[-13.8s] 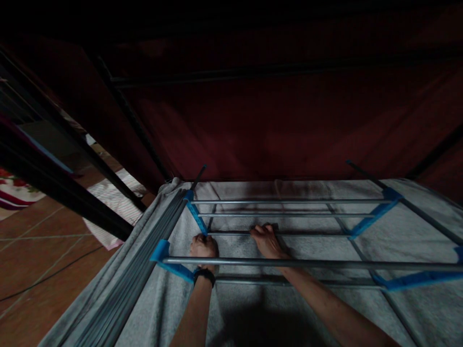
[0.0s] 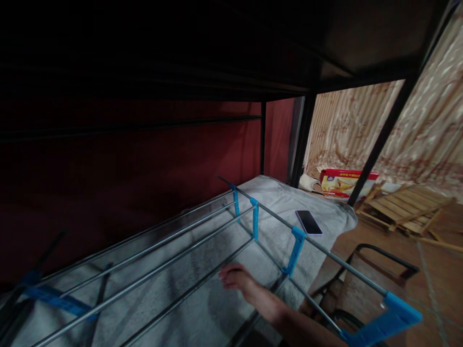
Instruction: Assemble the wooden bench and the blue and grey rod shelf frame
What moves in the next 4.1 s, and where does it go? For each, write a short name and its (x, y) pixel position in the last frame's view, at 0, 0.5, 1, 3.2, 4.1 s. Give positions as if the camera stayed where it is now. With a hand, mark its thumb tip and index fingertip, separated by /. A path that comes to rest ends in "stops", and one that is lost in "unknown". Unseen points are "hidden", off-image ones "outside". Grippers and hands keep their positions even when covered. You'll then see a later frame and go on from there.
right hand: (230, 275)/(226, 271) (257, 247)/(253, 236) (257, 243)/(256, 238) (251, 264)/(250, 250) (245, 299)/(243, 265)

